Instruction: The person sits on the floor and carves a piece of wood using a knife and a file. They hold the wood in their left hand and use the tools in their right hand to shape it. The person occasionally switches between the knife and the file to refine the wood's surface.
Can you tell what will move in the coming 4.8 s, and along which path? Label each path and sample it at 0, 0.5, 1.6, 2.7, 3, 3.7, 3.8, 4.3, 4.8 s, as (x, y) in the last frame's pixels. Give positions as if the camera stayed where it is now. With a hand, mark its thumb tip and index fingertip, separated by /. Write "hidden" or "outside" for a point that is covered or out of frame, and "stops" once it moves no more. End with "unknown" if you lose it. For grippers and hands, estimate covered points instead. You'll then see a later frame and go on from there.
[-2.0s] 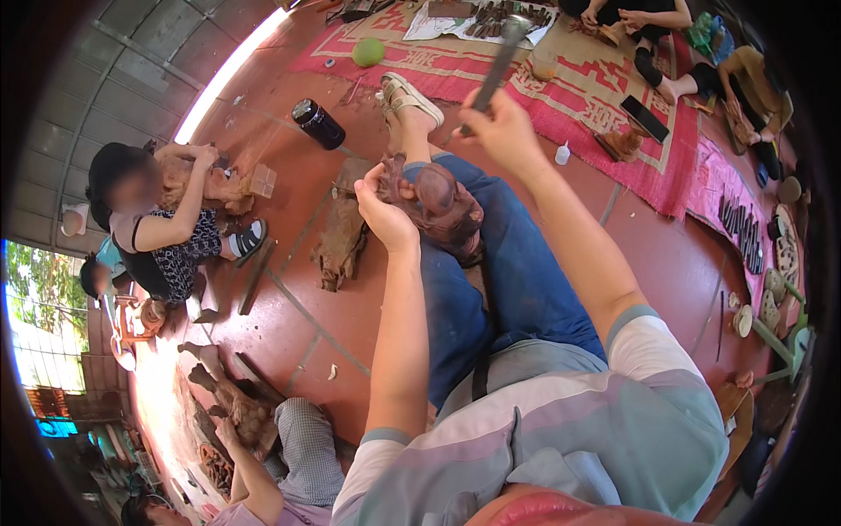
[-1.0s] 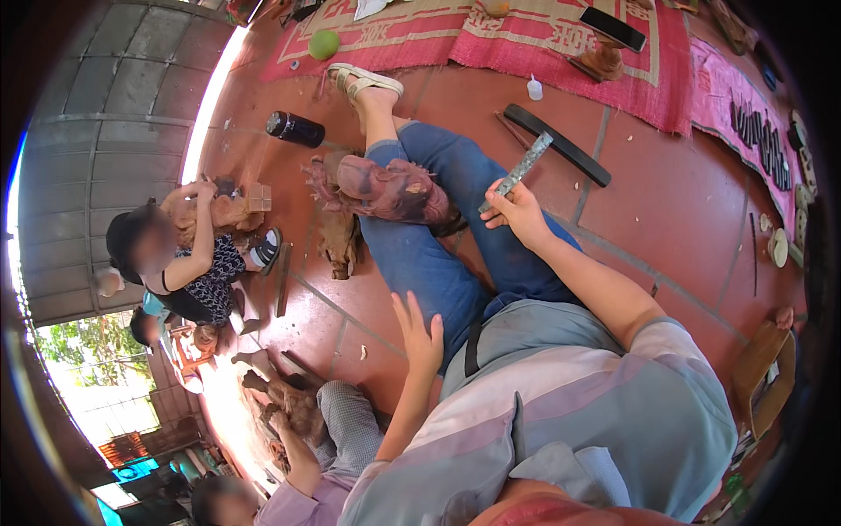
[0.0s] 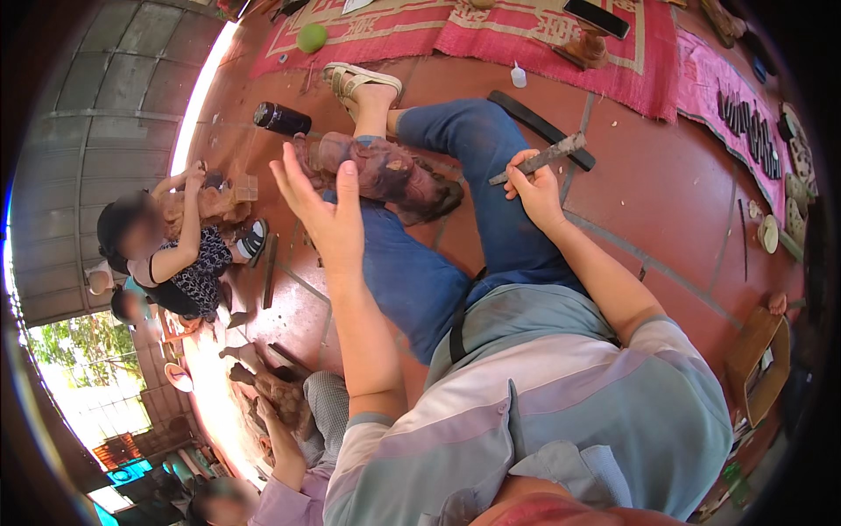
carved reddish wooden statue: (392, 176) (392, 176) (392, 176) (380, 174) (381, 152) (361, 178) (358, 174) (335, 179) (325, 214)
flat grey metal carving knife: (539, 159) (535, 162) (565, 198) (517, 95) (512, 115) (483, 135) (480, 136) (475, 134) (456, 147)
left hand: (350, 168)/(288, 151) (270, 322)/(273, 302) (268, 300)/(307, 316) (319, 176)/(284, 148) (345, 122)/(325, 100) (307, 156)/(295, 143) (312, 139)/(303, 128) (270, 142)/(270, 137) (222, 212)/(229, 202)
right hand: (510, 168)/(514, 163) (506, 172)/(514, 160) (528, 187)/(539, 176) (479, 101)/(482, 103) (478, 119)/(483, 119) (460, 143)/(460, 134) (459, 142)/(457, 133) (462, 133)/(459, 133) (444, 146)/(443, 151)

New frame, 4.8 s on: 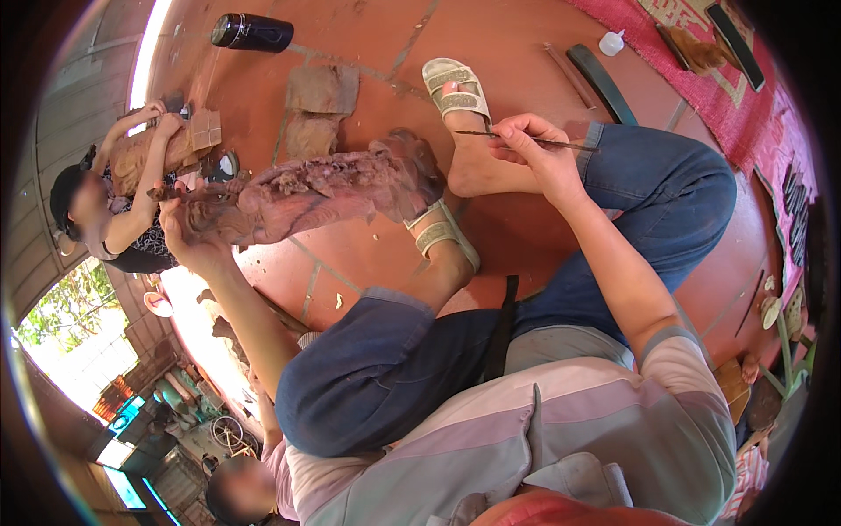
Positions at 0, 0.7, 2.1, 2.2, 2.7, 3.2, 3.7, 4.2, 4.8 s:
carved reddish wooden statue: (313, 192) (318, 178) (345, 151) (342, 153) (337, 165) (318, 189) (309, 206) (313, 205) (342, 182)
flat grey metal carving knife: (526, 138) (500, 141) (640, 28) (638, 29) (647, 39) stops
thin reddish-brown file stick: (569, 75) (569, 75) (569, 75) (569, 75) (556, 61) (477, 109) (399, 163) (401, 170) (427, 164)
left hand: (168, 221)/(175, 199) (157, 179)/(175, 162) (222, 169)/(219, 153) (223, 171)/(223, 155) (203, 167)/(206, 156) (184, 237)/(186, 224) (197, 255)/(200, 241) (224, 249)/(221, 236) (236, 185)/(232, 175)
right hand: (506, 128)/(501, 131) (483, 144)/(484, 136) (655, 43)/(647, 31) (659, 39)/(651, 26) (558, 74)/(567, 68) (489, 123)/(486, 109) (414, 171)/(400, 152) (420, 177)/(405, 161) (438, 180)/(433, 163)

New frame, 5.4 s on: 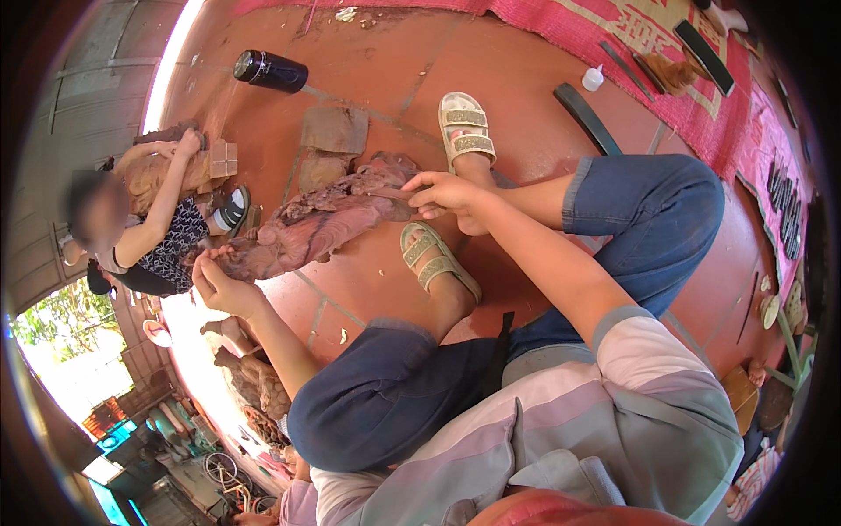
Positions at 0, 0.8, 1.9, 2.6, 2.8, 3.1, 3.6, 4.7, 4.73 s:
carved reddish wooden statue: (319, 220) (342, 251) stops
thin reddish-brown file stick: (393, 193) (440, 219) (421, 217) (414, 218) (427, 215) (417, 220) (414, 218) stops
left hand: (199, 261)/(204, 252) (211, 274)/(213, 267) (211, 266)/(216, 257) (208, 267)/(213, 259) (206, 273)/(211, 265) (208, 269)/(213, 261) (210, 265)/(215, 257) stops
right hand: (409, 202)/(404, 195) (459, 227)/(453, 220) (437, 223)/(437, 224) (436, 224)/(431, 223) (435, 228)/(433, 227) (436, 229)/(435, 229) (433, 231)/(430, 228) (443, 238)/(422, 219) (443, 243)/(422, 223)

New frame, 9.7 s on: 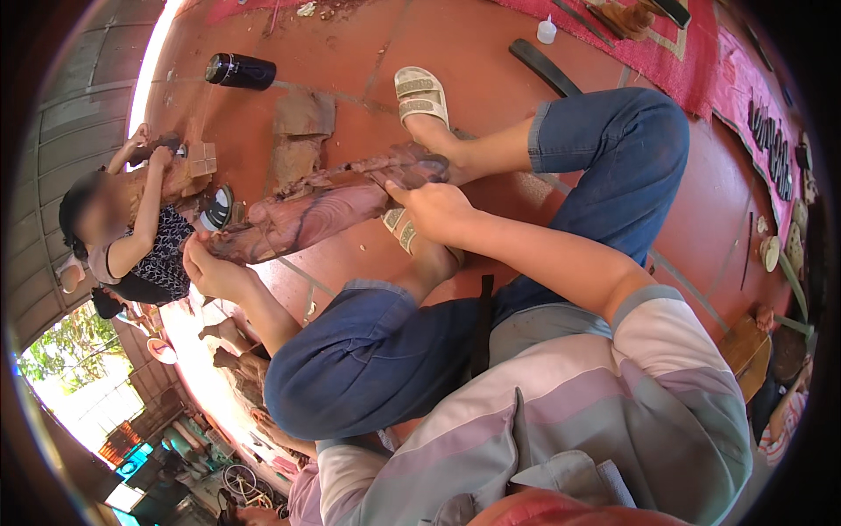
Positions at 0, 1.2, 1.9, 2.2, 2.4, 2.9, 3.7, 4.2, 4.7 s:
right hand: (415, 212)/(392, 186) (407, 206)/(392, 190) (406, 201)/(393, 187) (406, 200)/(391, 189) (404, 199)/(388, 191) (406, 191)/(394, 184) (401, 213)/(386, 186) (417, 208)/(397, 179) (412, 215)/(392, 177)

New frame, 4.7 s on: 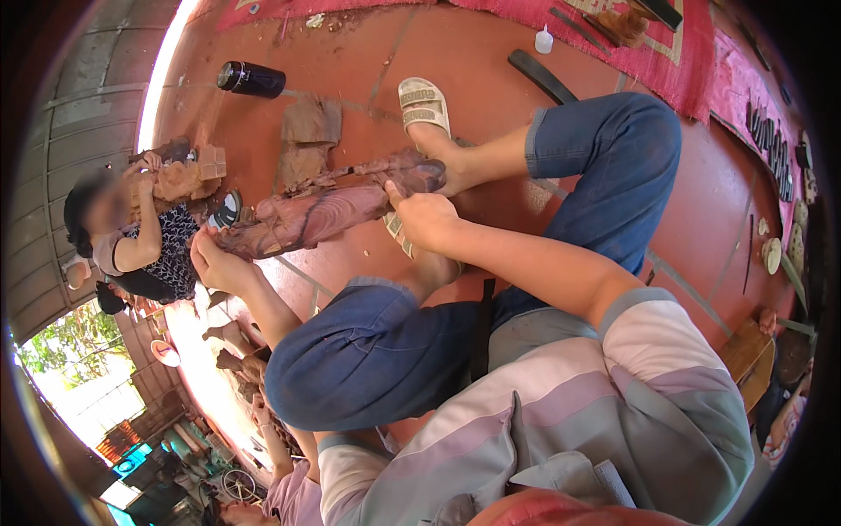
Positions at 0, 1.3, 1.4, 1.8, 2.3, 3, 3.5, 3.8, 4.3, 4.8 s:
carved reddish wooden statue: (326, 208) (320, 219) (320, 217) (319, 218) (308, 215) (302, 221) (315, 219) (316, 219) stops
left hand: (201, 236)/(206, 227) (207, 243)/(211, 235) (207, 243)/(211, 235) (208, 240)/(213, 233) (218, 231)/(218, 227) (213, 232)/(217, 226) (201, 243)/(206, 235) stops
right hand: (411, 222)/(391, 187) (401, 206)/(383, 193) (405, 204)/(389, 190) (410, 204)/(391, 183) (412, 197)/(396, 186) (415, 193)/(398, 183) (403, 196)/(387, 187) (404, 199)/(387, 189) (406, 213)/(388, 191) (407, 219)/(388, 188)

